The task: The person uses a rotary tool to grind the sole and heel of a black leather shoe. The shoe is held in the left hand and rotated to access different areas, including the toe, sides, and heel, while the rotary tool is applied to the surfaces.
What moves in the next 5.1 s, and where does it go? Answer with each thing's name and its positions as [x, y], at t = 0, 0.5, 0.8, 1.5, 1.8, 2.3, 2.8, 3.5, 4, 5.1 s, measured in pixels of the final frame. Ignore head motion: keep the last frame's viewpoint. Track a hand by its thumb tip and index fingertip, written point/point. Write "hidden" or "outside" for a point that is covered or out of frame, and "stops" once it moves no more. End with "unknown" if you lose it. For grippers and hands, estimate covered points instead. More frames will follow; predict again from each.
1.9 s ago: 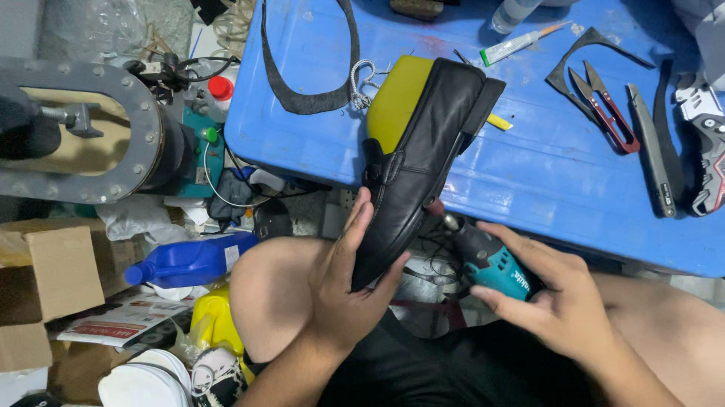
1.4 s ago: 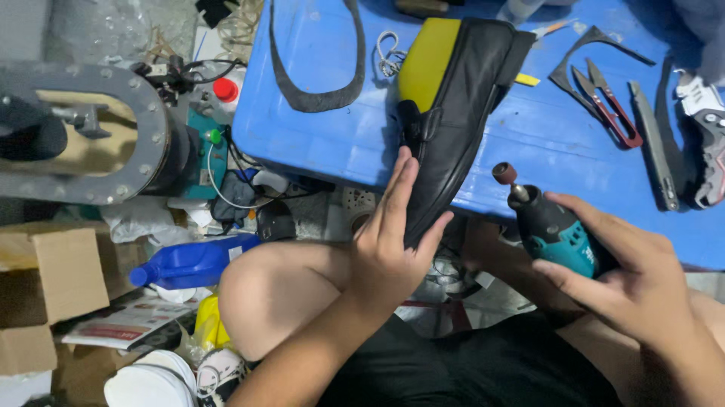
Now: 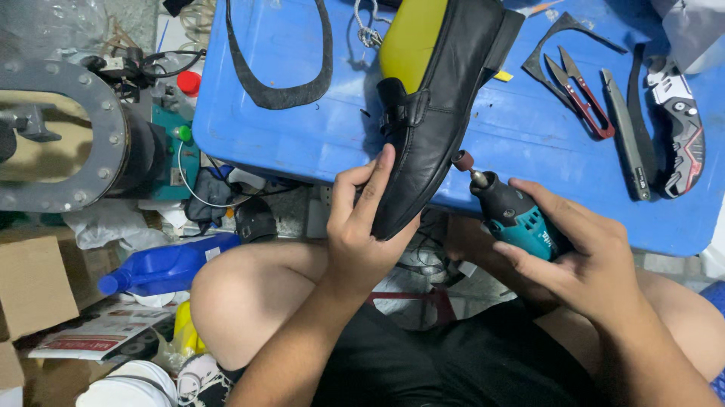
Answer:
black leather shoe on yellow last: [436, 102] [433, 102] [433, 102] [433, 100] [431, 99] [431, 102] [430, 102] [428, 103] [432, 106] [451, 115]
teal and black rotary tool: [524, 228] [511, 243] [508, 243] [502, 243] [509, 227] [503, 251] [509, 239] [486, 262] [567, 236] [548, 253]
left hand: [415, 196]/[388, 148] [409, 192]/[386, 146] [411, 192]/[386, 145] [413, 193]/[384, 144] [415, 192]/[383, 143] [418, 197]/[385, 145] [413, 196]/[383, 145] [415, 205]/[383, 149] [395, 158]/[375, 111] [477, 100]/outside
right hand: [504, 253]/[521, 181] [491, 267]/[500, 199] [488, 267]/[498, 199] [484, 269]/[491, 203] [490, 255]/[504, 184] [484, 278]/[488, 208] [490, 265]/[499, 196] [470, 285]/[478, 220] [547, 261]/[570, 193] [520, 271]/[533, 210]

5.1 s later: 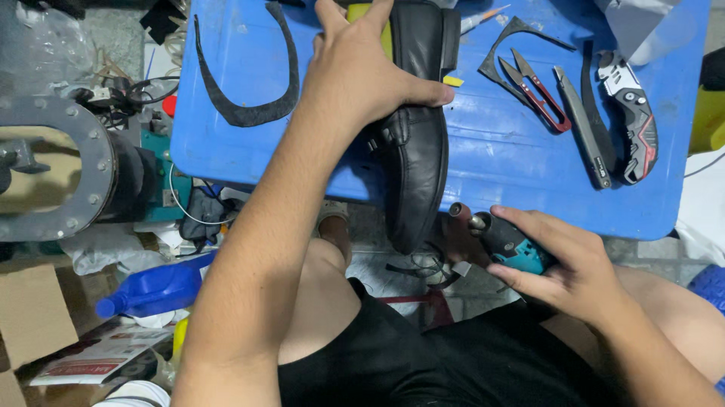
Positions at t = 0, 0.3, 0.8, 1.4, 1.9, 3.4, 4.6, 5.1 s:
teal and black rotary tool: [521, 251] [510, 248] [497, 260] [490, 263] [494, 250] [492, 264] [548, 247] [546, 248]
left hand: [438, 106]/outside [436, 108]/outside [436, 106]/outside [434, 102]/outside [434, 102]/outside [435, 99]/[384, 1] [427, 86]/[340, 5] [429, 71]/[358, 3]
right hand: [496, 271]/[503, 210] [488, 267]/[493, 207] [479, 283]/[478, 222] [470, 287]/[467, 228] [476, 274]/[477, 213] [473, 288]/[465, 230] [524, 265]/[531, 215] [516, 263]/[527, 215]

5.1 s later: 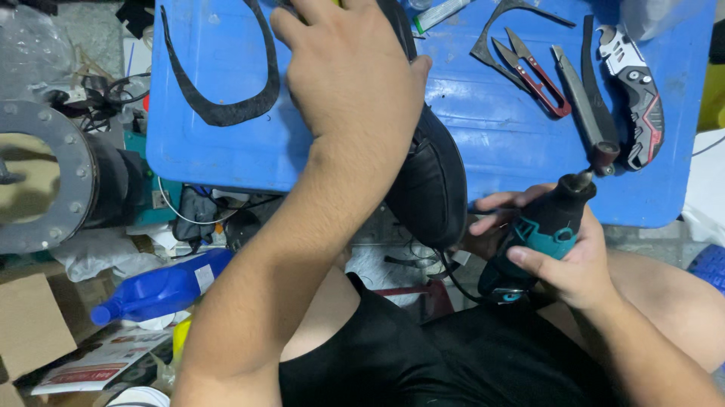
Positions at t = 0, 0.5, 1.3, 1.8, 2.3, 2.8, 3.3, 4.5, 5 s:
black leather shoe on yellow last: [408, 119] [418, 114] [446, 126] [446, 126] [375, 127] [324, 194] [285, 217] [243, 203] [220, 193]
teal and black rotary tool: [542, 237] [612, 212] [623, 220] [606, 229] [550, 119] [529, 121] [537, 164] stops
left hand: [414, 57]/outside [424, 22]/[404, 11] [491, 241]/[502, 219] [525, 274]/[520, 244] [382, 121]/[355, 78] [264, 170]/[360, 124] [246, 186]/[327, 148] [241, 237]/[261, 143] [240, 235]/[272, 148]
right hand: [511, 254]/[521, 204] [628, 189]/[630, 160] [672, 181]/[658, 162] [626, 199]/[639, 175] [519, 144]/[563, 85] [506, 151]/[526, 80] [411, 330]/[387, 259] [418, 319]/[407, 280] [411, 312]/[401, 262]

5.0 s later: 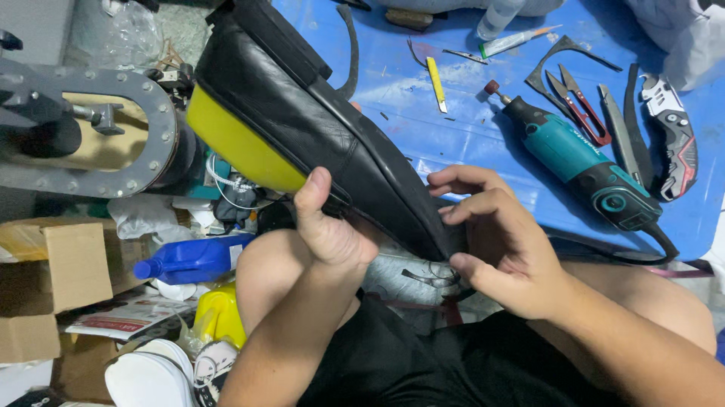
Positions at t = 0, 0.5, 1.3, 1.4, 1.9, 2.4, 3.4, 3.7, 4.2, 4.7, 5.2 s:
black leather shoe on yellow last: [317, 136] [435, 188] [424, 212] [412, 156] [416, 110] [403, 110] [406, 105] [406, 105] [404, 104] [402, 101] [410, 102]
teal and black rotary tool: [575, 161] [575, 161] [575, 161] [575, 161] [575, 161] [575, 161] [548, 153] [556, 153] [613, 139] [527, 190] [508, 188]
left hand: [319, 179]/[349, 120] [395, 239]/[432, 182] [379, 234]/[390, 210] [378, 194]/[388, 187] [366, 133]/[394, 120] [361, 140]/[382, 124] [512, 233]/[502, 166] [518, 250]/[503, 186] [398, 136]/[346, 100] [399, 144]/[372, 53] [407, 149]/[382, 53]
right hand: [453, 265]/[451, 219] [496, 235]/[520, 97] [587, 241]/[461, 190] [492, 211]/[458, 156] [441, 193]/[437, 155] [503, 167]/[516, 113] [600, 108]/[550, 109] [617, 114]/[559, 113] [573, 160]/[589, 93] [512, 218]/[516, 161] [495, 220]/[499, 162]

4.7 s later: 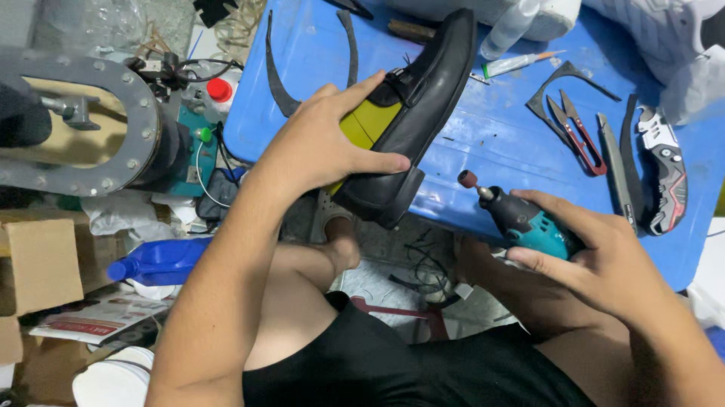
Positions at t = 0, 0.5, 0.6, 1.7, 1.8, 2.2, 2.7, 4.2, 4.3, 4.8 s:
black leather shoe on yellow last: [410, 124] [418, 126] [416, 126] [407, 146] stops
teal and black rotary tool: [535, 232] [516, 228] [511, 228] [497, 246] [496, 246] [494, 251] [509, 245] [509, 247] [506, 248] [499, 253]
left hand: [404, 172]/[381, 69] [412, 177]/[392, 71] [408, 176]/[390, 71] [395, 197]/[386, 95] [394, 198]/[385, 95] [394, 197]/[385, 97] [417, 179]/[383, 95] stops
right hand: [516, 257]/[524, 196] [497, 257]/[506, 195] [495, 257]/[505, 194] [479, 275]/[484, 212] [478, 275]/[483, 212] [472, 279]/[478, 218] [491, 275]/[497, 212] [490, 276]/[499, 211] [488, 277]/[497, 214] [480, 280]/[485, 217]

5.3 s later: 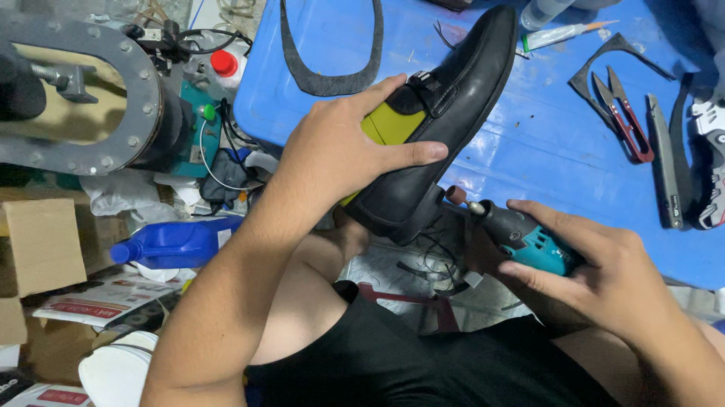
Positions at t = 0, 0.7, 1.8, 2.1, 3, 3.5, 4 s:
teal and black rotary tool: [530, 242] [512, 255] [543, 242] [533, 243] [515, 263] [527, 251] [511, 265]
left hand: [441, 162]/[399, 76] [437, 161]/[396, 81] [446, 142]/[396, 75] stops
right hand: [510, 274]/[520, 206] [495, 282]/[499, 217] [524, 274]/[532, 205] [515, 272]/[523, 205] [500, 291]/[500, 226] [508, 283]/[510, 217] [496, 293]/[494, 230]

